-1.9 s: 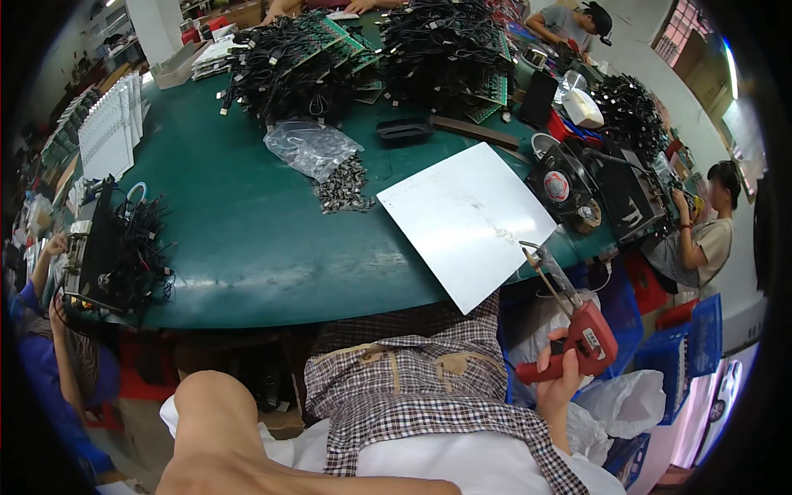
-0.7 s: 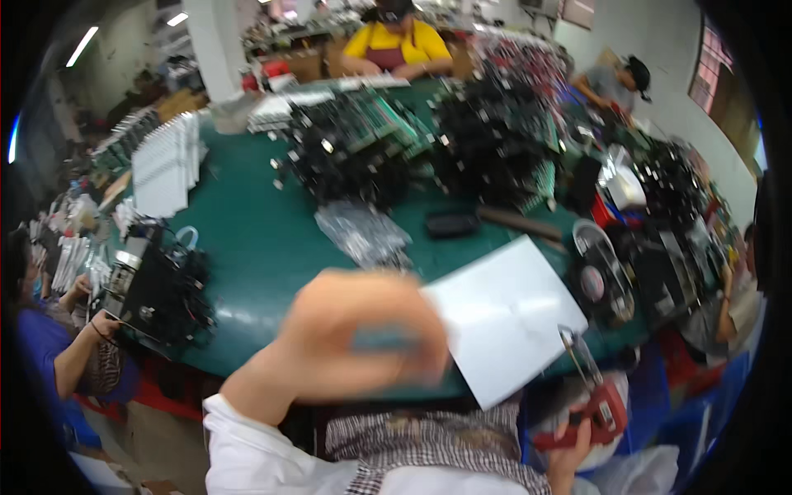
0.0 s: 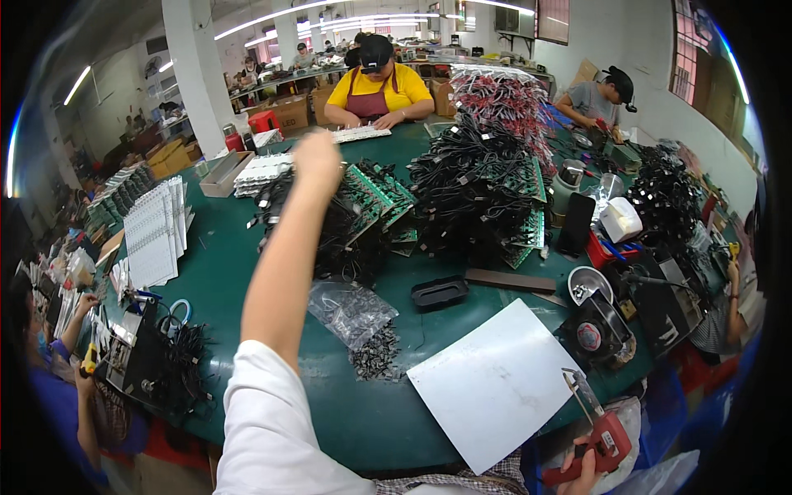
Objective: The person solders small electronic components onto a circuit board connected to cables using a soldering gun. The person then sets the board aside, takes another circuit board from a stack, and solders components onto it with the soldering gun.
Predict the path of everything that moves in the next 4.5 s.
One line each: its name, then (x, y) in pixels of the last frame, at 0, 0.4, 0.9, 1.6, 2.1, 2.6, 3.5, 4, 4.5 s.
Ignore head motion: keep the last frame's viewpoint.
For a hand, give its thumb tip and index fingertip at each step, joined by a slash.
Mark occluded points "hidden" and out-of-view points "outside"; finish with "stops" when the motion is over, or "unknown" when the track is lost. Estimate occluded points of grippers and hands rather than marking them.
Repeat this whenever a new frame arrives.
red soldering gun: (608, 443) (609, 437) (612, 433) (648, 484) (649, 470) (644, 465) (587, 456) (563, 455) (540, 460)
green circuit board with black cables: (319, 198) (244, 250) (192, 223) (531, 315) (493, 405) (482, 421) stops
left hand: (325, 147)/(323, 146) (213, 253)/(215, 246) (182, 186)/(178, 168) (456, 303)/(481, 300) (442, 465)/(478, 448) (460, 486)/(481, 453) (386, 401)/(384, 384) (388, 381)/(389, 377) (415, 424)/(416, 411)
right hand: (586, 451)/(598, 432) (591, 445)/(588, 435) (598, 450)/(596, 433) (633, 489)/(646, 469) (633, 475)/(642, 455) (627, 472)/(638, 447) (568, 476)/(575, 441) (540, 477)/(541, 446) (513, 482)/(515, 451)

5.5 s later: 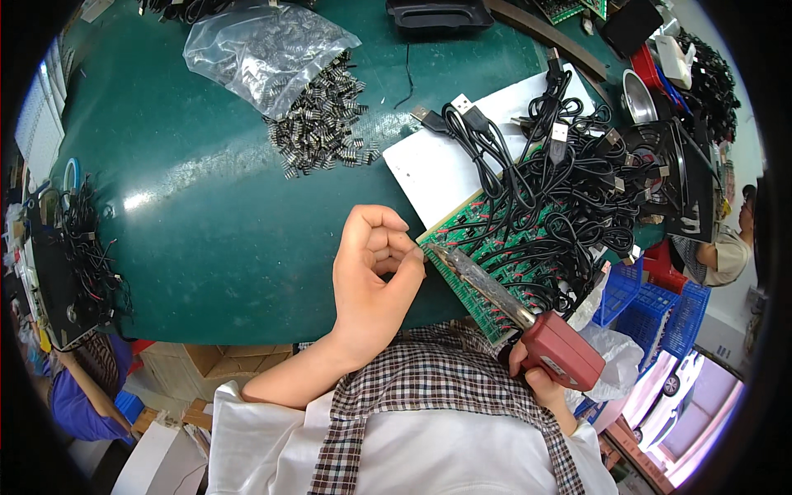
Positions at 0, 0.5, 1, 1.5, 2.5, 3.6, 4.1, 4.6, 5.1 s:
left hand: (409, 255)/(399, 225) (410, 253)/(399, 228) (410, 252)/(397, 231) (409, 251)/(397, 231) (350, 172)/(347, 154) (417, 273)/(420, 264) (418, 264)/(404, 247) stops
right hand: (518, 378)/(519, 330) (510, 375)/(520, 331) (504, 372)/(514, 341) (505, 369)/(515, 337) (544, 380)/(540, 319) (540, 382)/(538, 321) (528, 383)/(523, 332) (525, 381)/(522, 331) (519, 381)/(520, 335)

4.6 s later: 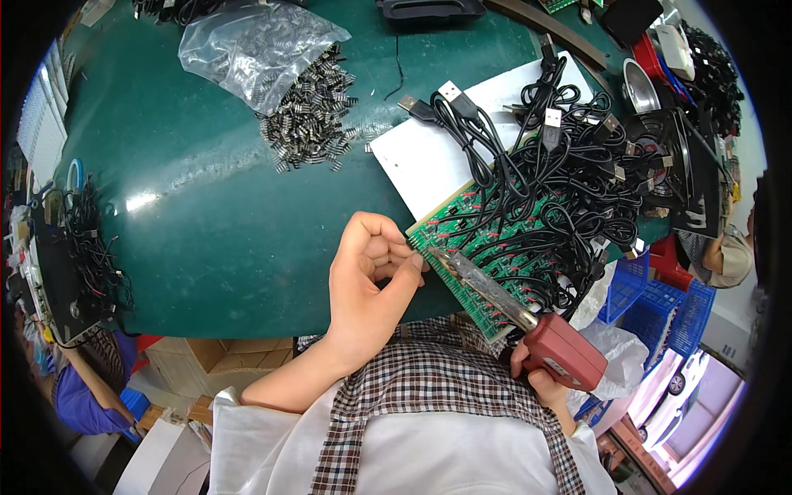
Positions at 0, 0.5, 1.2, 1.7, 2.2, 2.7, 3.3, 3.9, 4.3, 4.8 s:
small pin connector: hidden hidden hidden hidden (356, 222) (428, 268) stops
left hand: (414, 259)/(399, 239) (414, 258)/(400, 240) (410, 257)/(397, 238) (330, 174)/(322, 166) (344, 222)/(347, 204) (419, 272)/(402, 254) stops

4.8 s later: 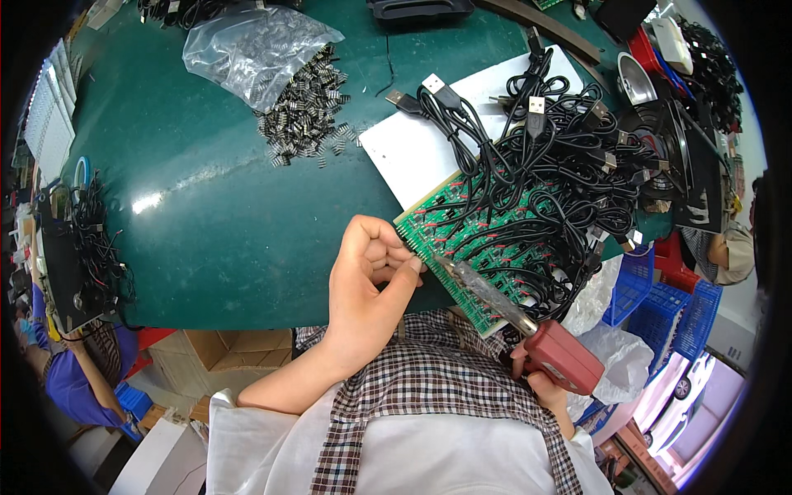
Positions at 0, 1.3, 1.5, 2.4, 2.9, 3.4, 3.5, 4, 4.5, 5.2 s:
red soldering gun: (563, 358) (669, 316) (626, 371) (567, 356) (567, 355) (569, 353) (570, 353) (570, 356) (571, 360) (564, 355)
small pin connector: hidden hidden hidden hidden hidden hidden hidden (339, 248) (427, 278) (425, 267)
left hand: (413, 262)/(397, 243) (285, 169)/(282, 164) (299, 171)/(293, 166) (373, 257)/(381, 242) (355, 248)/(360, 235) (313, 253)/(319, 242) (314, 258)/(313, 243) (333, 258)/(339, 244) (421, 282)/(414, 264) (421, 272)/(403, 241)
right hand: (518, 380)/(525, 338) (647, 312)/(664, 297) (592, 380)/(605, 335) (520, 380)/(526, 333) (530, 384)/(528, 330) (534, 382)/(528, 330) (537, 382)/(532, 329) (534, 385)/(527, 331) (532, 386)/(525, 346) (528, 379)/(523, 337)

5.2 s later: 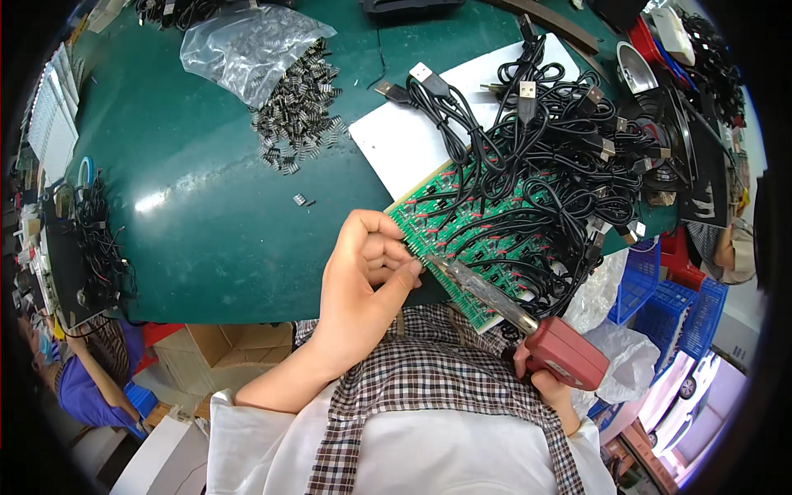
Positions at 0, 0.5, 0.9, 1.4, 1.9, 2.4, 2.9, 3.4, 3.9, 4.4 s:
small pin connector: (348, 239) (348, 239) (348, 239) (348, 239) (348, 239) (348, 237) (387, 273) (432, 282) (432, 277) (430, 274)
left hand: (415, 267)/(396, 235) (416, 266)/(396, 233) (417, 264)/(397, 231) (416, 265)/(397, 234) (355, 259)/(343, 227) (346, 244)/(343, 225) (375, 271)/(377, 254) (423, 287)/(425, 273) (422, 279)/(413, 252) (420, 277)/(411, 248)
right hand: (527, 378)/(523, 334) (510, 365)/(521, 334) (515, 374)/(529, 331) (521, 381)/(531, 330) (517, 382)/(529, 337) (520, 382)/(531, 336) (525, 383)/(538, 328) (529, 386)/(535, 333) (530, 387)/(537, 329) (522, 381)/(528, 334)

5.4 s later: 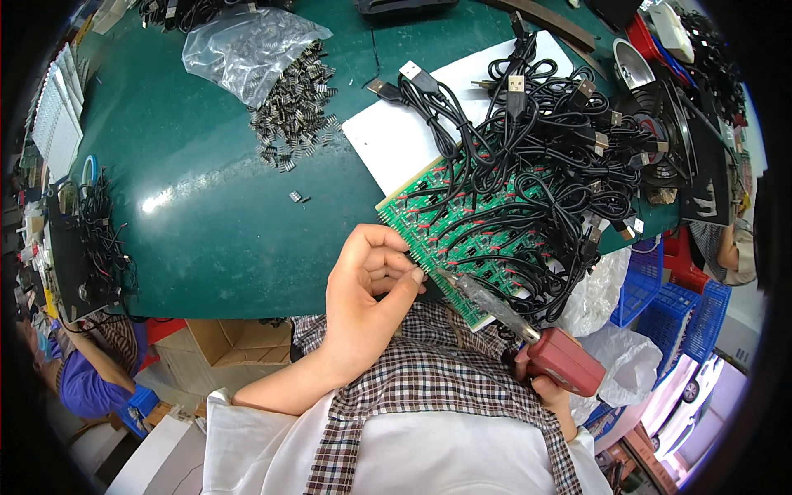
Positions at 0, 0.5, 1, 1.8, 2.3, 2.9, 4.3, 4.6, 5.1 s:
small pin connector: (306, 199) (306, 199) hidden hidden (432, 299) (435, 289) (433, 282) stops
left hand: (416, 273)/(404, 246) (417, 273)/(402, 244) (301, 209)/(290, 192) (327, 201)/(314, 192) (416, 292)/(416, 281) (423, 291)/(427, 274) (423, 283)/(421, 260) (422, 283)/(415, 259) (423, 284)/(414, 258)
right hand: (521, 386)/(533, 339) (519, 386)/(533, 338) (541, 386)/(528, 349) (541, 386)/(531, 344) (535, 389)/(528, 348) (528, 392)/(533, 339) stops

